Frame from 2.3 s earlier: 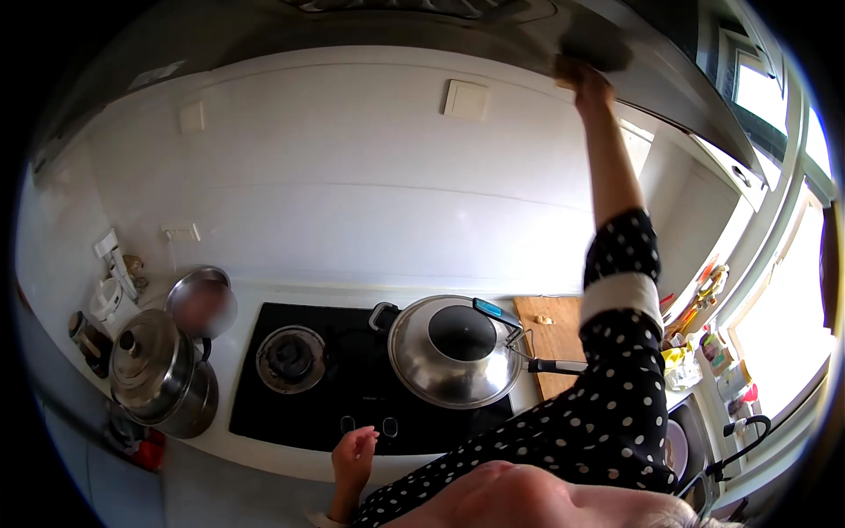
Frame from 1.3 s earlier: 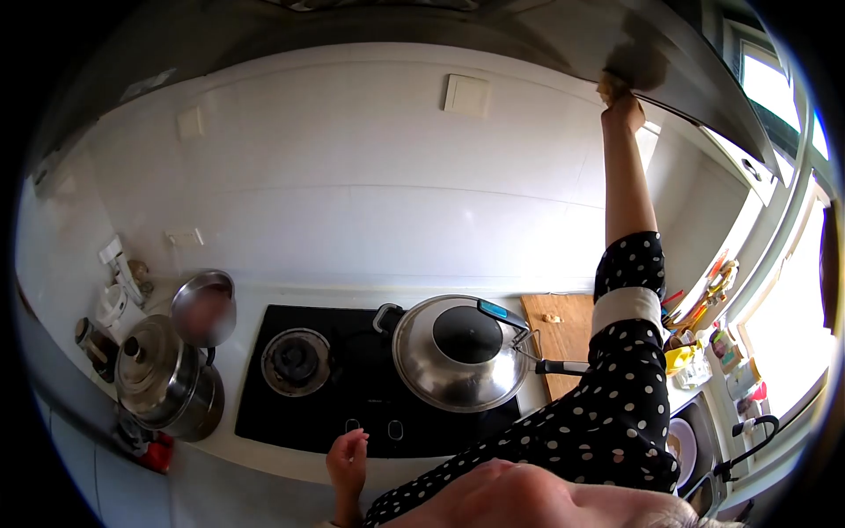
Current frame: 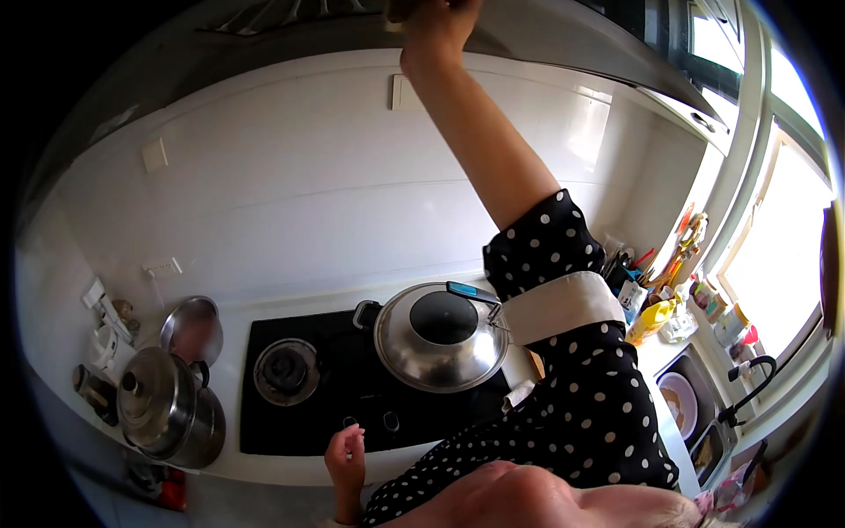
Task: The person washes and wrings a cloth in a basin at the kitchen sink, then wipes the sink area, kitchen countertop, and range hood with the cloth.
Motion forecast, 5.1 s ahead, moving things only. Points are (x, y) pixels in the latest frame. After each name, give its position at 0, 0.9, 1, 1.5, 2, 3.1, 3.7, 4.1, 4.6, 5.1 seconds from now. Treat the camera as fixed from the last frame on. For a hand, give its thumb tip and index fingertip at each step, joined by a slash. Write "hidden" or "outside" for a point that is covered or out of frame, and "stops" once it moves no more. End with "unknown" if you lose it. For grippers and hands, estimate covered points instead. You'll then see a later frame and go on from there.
small tan cleaning cloth: (400, 13) (532, 19) (472, 14) (437, 18) (486, 28) (675, 112) (615, 89) (597, 87) (587, 84) (325, 76)
left hand: (358, 437)/(357, 429) (345, 440)/(344, 431) (346, 435)/(344, 426) (348, 428)/(348, 422) (344, 432)/(342, 425) (372, 426)/(372, 417) (380, 435)/(379, 427) (382, 432)/(381, 425) (376, 432)/(373, 422) (275, 449)/(273, 443)
right hand: outside (558, 23)/(563, 28) (492, 13)/(503, 5) (470, 12)/(472, 9) (503, 26)/(507, 24) (701, 119)/(697, 111) (642, 84)/(641, 86) (618, 78)/(619, 79) (599, 76)/(596, 74) (321, 69)/(327, 65)

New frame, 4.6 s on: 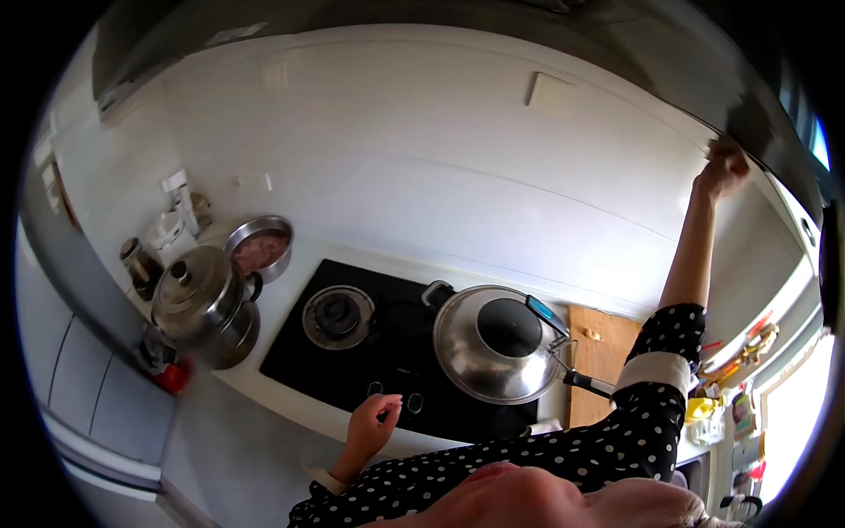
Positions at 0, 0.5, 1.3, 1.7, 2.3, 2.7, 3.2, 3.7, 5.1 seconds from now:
small tan cleaning cloth: (721, 149) (472, 50) outside outside outside (595, 54) (577, 46) (537, 28) (558, 18)
left hand: (398, 410)/(400, 400) (294, 385)/(295, 378) (278, 347)/(282, 342) (276, 333)/(279, 329) (292, 325)/(295, 321) (301, 325)/(304, 322) (319, 322)/(322, 318) (323, 315)/(327, 312) (317, 315)/(320, 311)
right hand: (734, 145)/(731, 143) (470, 42)/(476, 41) outside outside outside (585, 47)/(596, 49) (564, 38)/(574, 39) (529, 36)/(532, 28) (559, 14)/(557, 16)

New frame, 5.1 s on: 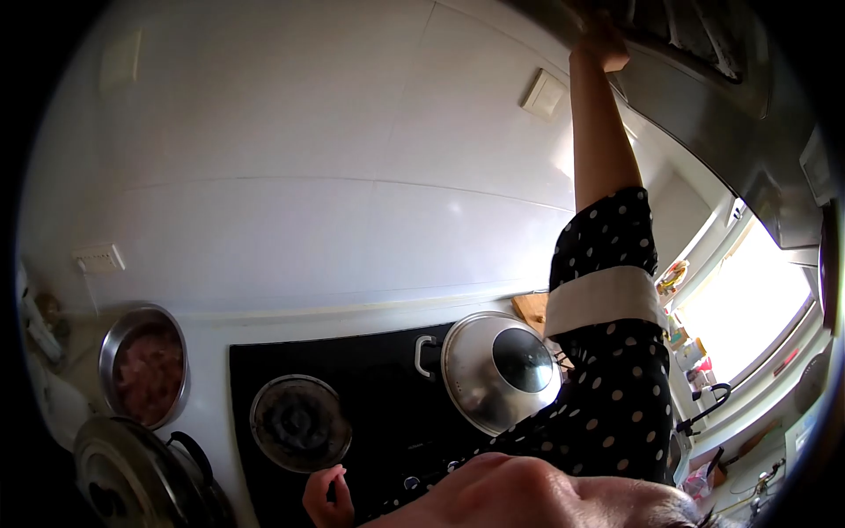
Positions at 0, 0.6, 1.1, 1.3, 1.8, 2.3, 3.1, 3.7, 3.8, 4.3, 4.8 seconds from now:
small tan cleaning cloth: (595, 20) hidden hidden hidden hidden hidden hidden hidden hidden hidden outside
left hand: (338, 476)/(337, 468) (337, 472)/(336, 465) (341, 480)/(341, 475) (341, 478)/(341, 473) (342, 480)/(342, 475) (309, 492)/(307, 486) (310, 481)/(304, 470) (305, 486)/(298, 472) (309, 482)/(304, 470) (296, 472)/(303, 482) (288, 495)/(285, 487)
right hand: (601, 17)/(595, 17) (571, 8)/(567, 9) (558, 21)/(564, 5) outside outside outside outside outside outside outside outside

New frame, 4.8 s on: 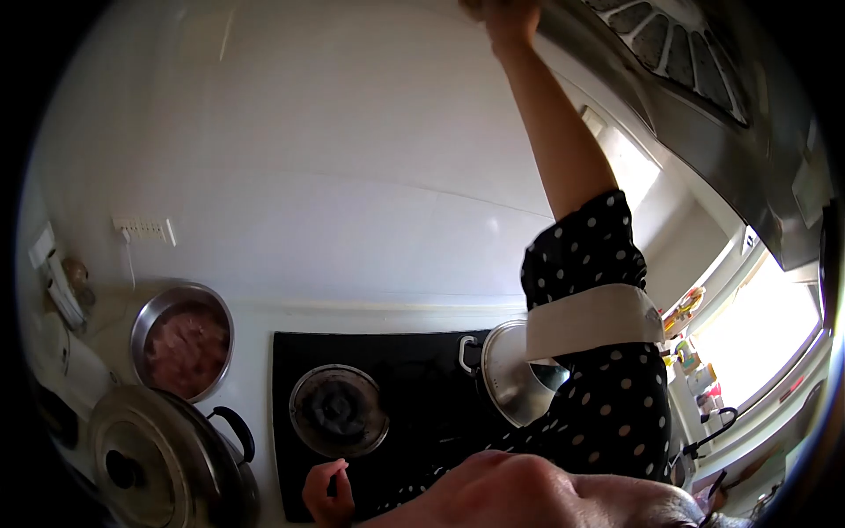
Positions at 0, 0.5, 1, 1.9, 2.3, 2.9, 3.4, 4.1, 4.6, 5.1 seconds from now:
small tan cleaning cloth: (473, 8) (410, 311) (468, 400) hidden hidden (546, 18) (558, 5) outside hidden hidden
left hand: (340, 471)/(338, 462) (378, 443)/(367, 417) (447, 412)/(433, 391) (574, 92)/(588, 88) (575, 50)/(581, 44) (538, 19)/(552, 14) (579, 15)/(590, 10) outside (623, 4)/(634, 4) (639, 16)/(642, 9)
right hand: outside (424, 288)/(408, 285) (477, 378)/(479, 373) (500, 485)/(491, 483) (493, 472)/(484, 469) (486, 471)/(479, 469) (483, 475)/(477, 471) (485, 481)/(480, 476) (490, 480)/(486, 474) unknown

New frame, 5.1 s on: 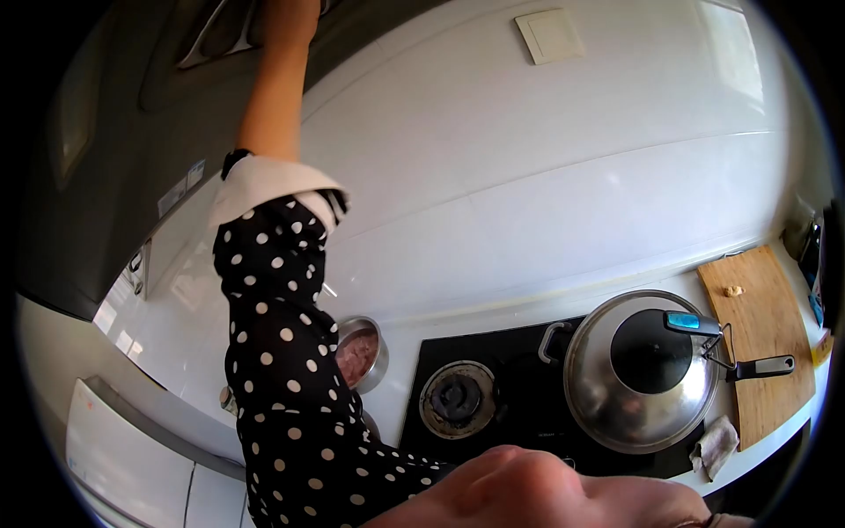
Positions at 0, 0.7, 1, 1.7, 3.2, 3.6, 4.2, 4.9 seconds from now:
left hand: outside (288, 8)/(288, 1) (285, 39)/(284, 31) (285, 23)/(281, 25) outside outside (321, 23)/(341, 1) outside

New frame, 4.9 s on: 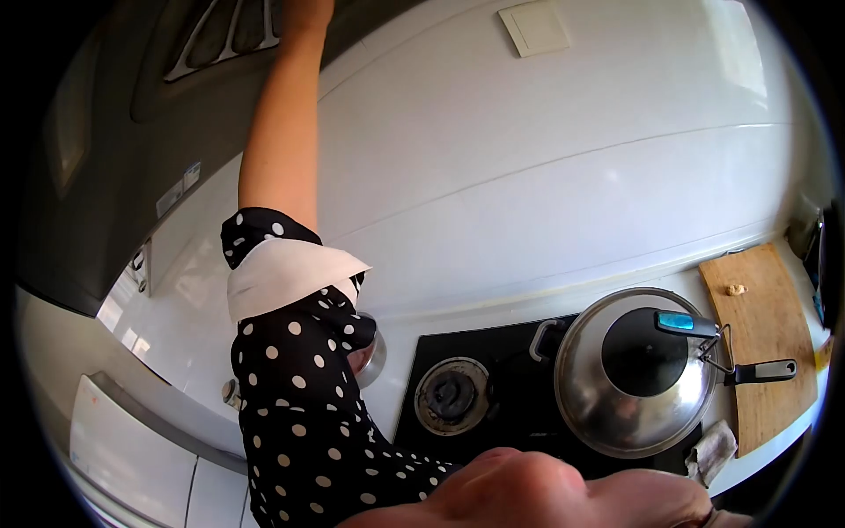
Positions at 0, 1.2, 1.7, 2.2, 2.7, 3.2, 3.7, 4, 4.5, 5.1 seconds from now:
small tan cleaning cloth: hidden (323, 180) (419, 477) (324, 450) (282, 67) (187, 87) (230, 68) (191, 97) (243, 63) (186, 53)
left hand: outside (312, 191)/(317, 170) (403, 472)/(415, 451) (317, 457)/(305, 440) (309, 458)/(308, 455) (309, 451)/(308, 447) (312, 447)/(311, 443) (316, 444)/(315, 440) (313, 438)/(311, 434) (307, 441)/(307, 437)
right hand: (549, 492)/(549, 483) (546, 491)/(544, 486) (423, 479)/(423, 448) (331, 451)/(325, 436) (273, 69)/(279, 60) (181, 85)/(186, 96) (223, 75)/(233, 60) (179, 93)/(182, 90) (235, 65)/(245, 51) (180, 57)/(189, 51)

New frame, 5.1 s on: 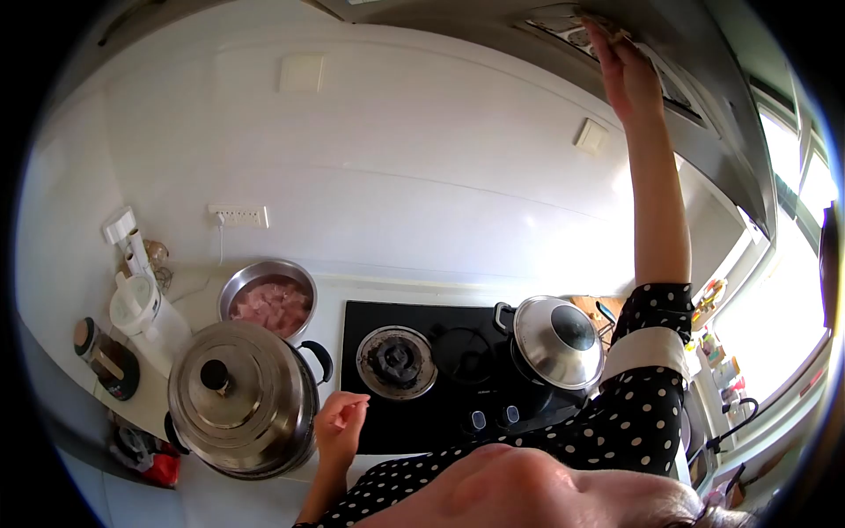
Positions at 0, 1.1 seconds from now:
small tan cleaning cloth: (613, 33) outside
left hand: (364, 406)/(367, 400) (336, 443)/(336, 437)
right hand: (618, 38)/(602, 22) outside

